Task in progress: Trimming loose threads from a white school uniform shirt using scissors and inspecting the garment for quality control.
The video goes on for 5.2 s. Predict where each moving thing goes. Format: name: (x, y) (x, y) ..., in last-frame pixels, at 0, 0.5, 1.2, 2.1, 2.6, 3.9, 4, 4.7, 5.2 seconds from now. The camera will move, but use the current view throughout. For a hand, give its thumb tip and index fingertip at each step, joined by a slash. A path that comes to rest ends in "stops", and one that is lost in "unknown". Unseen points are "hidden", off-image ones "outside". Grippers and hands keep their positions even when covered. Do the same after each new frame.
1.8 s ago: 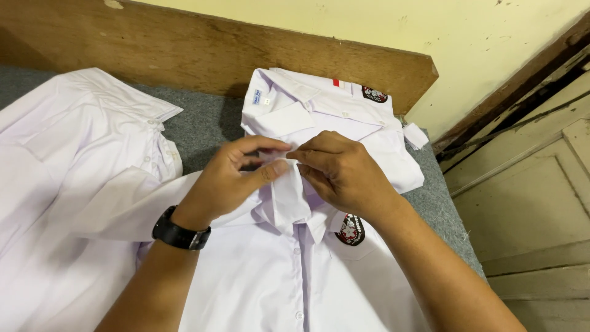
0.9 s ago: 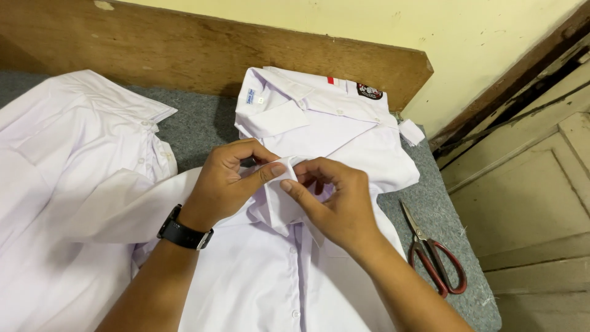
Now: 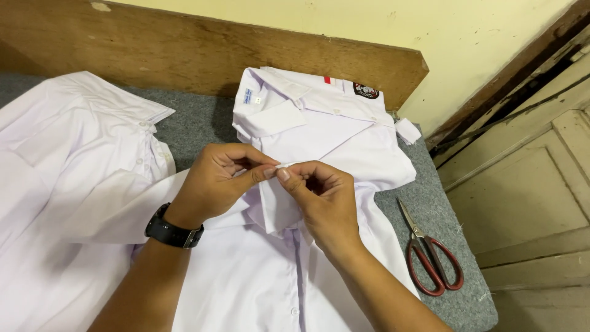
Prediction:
white short-sleeved uniform shirt: (289, 281) (286, 283) (285, 285) (296, 286) (297, 288) (297, 268) (299, 261) (297, 229) (297, 229)
red-handled scissors: (426, 247) (426, 247) (426, 247) (426, 247) (426, 247) (426, 247) (426, 247) (426, 247) (469, 232)
left hand: (275, 171)/(279, 165) (277, 182)/(250, 196) (264, 189)/(236, 202) (295, 197)/(296, 181) (292, 176)/(281, 188) (257, 146)/(242, 141) (253, 144)/(235, 131) (288, 262)/(284, 215) (292, 293)/(276, 249)
right hand: (279, 173)/(282, 177) (265, 203)/(268, 205) (269, 219)/(291, 218) (319, 189)/(324, 173) (331, 175)/(333, 184) (348, 183)/(351, 178) (370, 167)/(373, 163) (409, 262)/(424, 222) (409, 241)/(436, 229)

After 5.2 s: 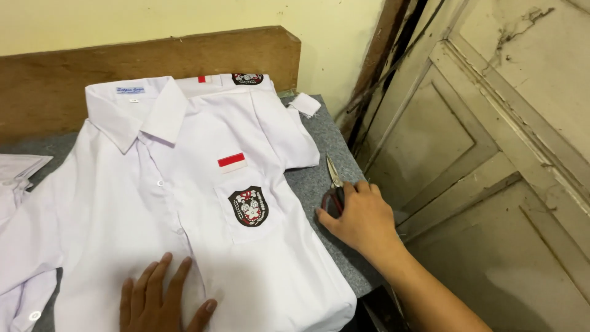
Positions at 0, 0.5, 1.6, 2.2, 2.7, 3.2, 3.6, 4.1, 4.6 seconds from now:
white short-sleeved uniform shirt: (189, 235) (189, 235) (185, 232) (176, 232) (183, 233) stops
red-handled scissors: (336, 191) hidden (277, 167) (314, 171) (330, 177) (298, 197) (197, 184) (181, 184) (181, 183)
left hand: (212, 299)/(184, 262) (167, 253)/(164, 235) (163, 190)/(166, 186) (138, 185)/(145, 183) (157, 193)/(162, 189) (138, 187)/(145, 186) (136, 188)/(140, 184) (137, 188)/(143, 189) (138, 187)/(143, 193)
right hand: (319, 212)/(346, 191) (274, 181)/(280, 157) (171, 191)/(172, 198) (321, 185)/(334, 168) (333, 197)/(344, 176) (307, 215)/(303, 176) (221, 198)/(206, 161) (202, 196)/(188, 161) (203, 197)/(186, 162)

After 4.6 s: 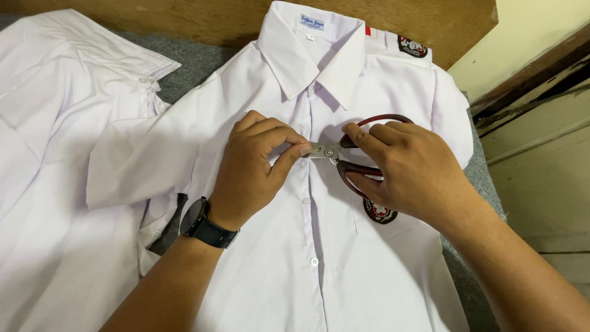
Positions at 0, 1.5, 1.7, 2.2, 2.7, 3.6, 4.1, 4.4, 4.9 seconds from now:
red-handled scissors: (347, 154) (504, 247) (475, 236) (467, 241) stops
left hand: (307, 143)/(304, 150) (317, 145)/(318, 151) (323, 153)/(326, 159) (349, 186)/(347, 193) (312, 144)/(313, 146) (308, 153)/(304, 147) (306, 151)/(301, 147) (306, 150)/(302, 147) (308, 146)/(300, 149)
right hand: (348, 173)/(347, 127) (491, 257)/(513, 250) (463, 250)/(486, 233) (353, 219)/(356, 195) (490, 201)/(473, 213) (303, 177)/(321, 160) (335, 160)/(328, 152) (317, 156)/(321, 150) (323, 158)/(323, 159)

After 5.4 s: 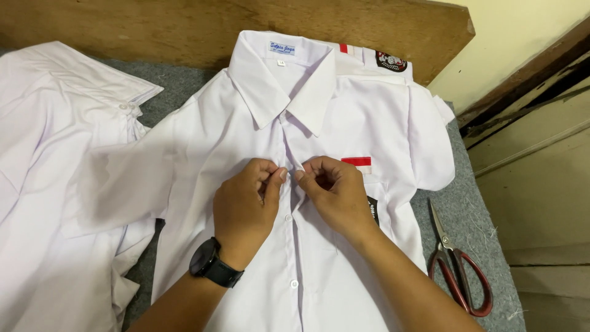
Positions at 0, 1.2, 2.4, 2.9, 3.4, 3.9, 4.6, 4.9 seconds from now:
left hand: (282, 169)/(278, 175) (283, 172)/(284, 179) (287, 169)/(289, 176) (282, 172)/(287, 175) (288, 161)/(323, 142) (282, 156)/(294, 163) (283, 154)/(292, 167) (284, 159)/(292, 168)

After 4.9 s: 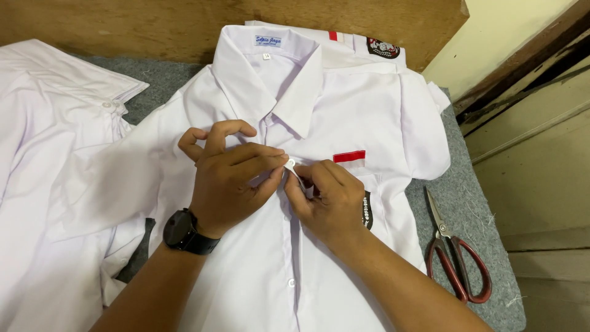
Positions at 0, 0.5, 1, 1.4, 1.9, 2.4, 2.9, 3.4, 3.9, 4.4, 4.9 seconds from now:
white short-sleeved uniform shirt: (290, 219) (289, 221) (288, 221) (287, 221) (288, 222) (285, 223) (287, 219) (296, 198) stops
left hand: (274, 155)/(282, 164) (278, 154)/(275, 164) (274, 155)/(283, 174) (268, 156)/(275, 182) (264, 172)/(264, 168) (245, 132)/(233, 140) (179, 77)/(160, 91) (239, 114)/(236, 90) (280, 187)/(283, 187) (288, 193)/(286, 191) (286, 194)/(288, 197)
right hand: (294, 170)/(298, 178) (292, 170)/(294, 174) (292, 160)/(292, 171) (289, 164)/(289, 174) (290, 165)/(289, 172) (319, 152)/(318, 143) (394, 65)/(406, 66) (357, 126)/(371, 79) (294, 198)/(301, 197) (305, 194)/(304, 197) (306, 194)/(306, 201)

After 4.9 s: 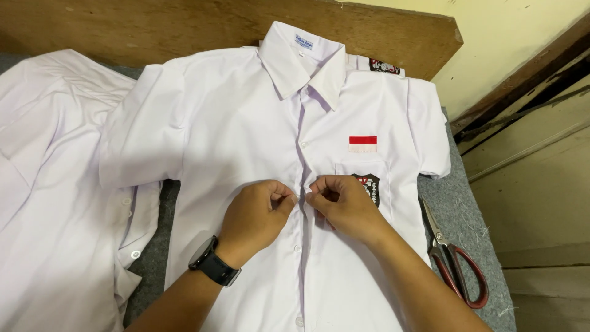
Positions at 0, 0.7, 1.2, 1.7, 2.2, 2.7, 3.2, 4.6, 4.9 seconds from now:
left hand: (291, 197)/(292, 200) (293, 197)/(293, 201) (300, 198)/(304, 197) (304, 198)/(305, 200) (284, 189)/(285, 188) (294, 198)/(292, 197) (292, 200)/(293, 203) (292, 199)/(299, 204) (301, 197)/(301, 201)

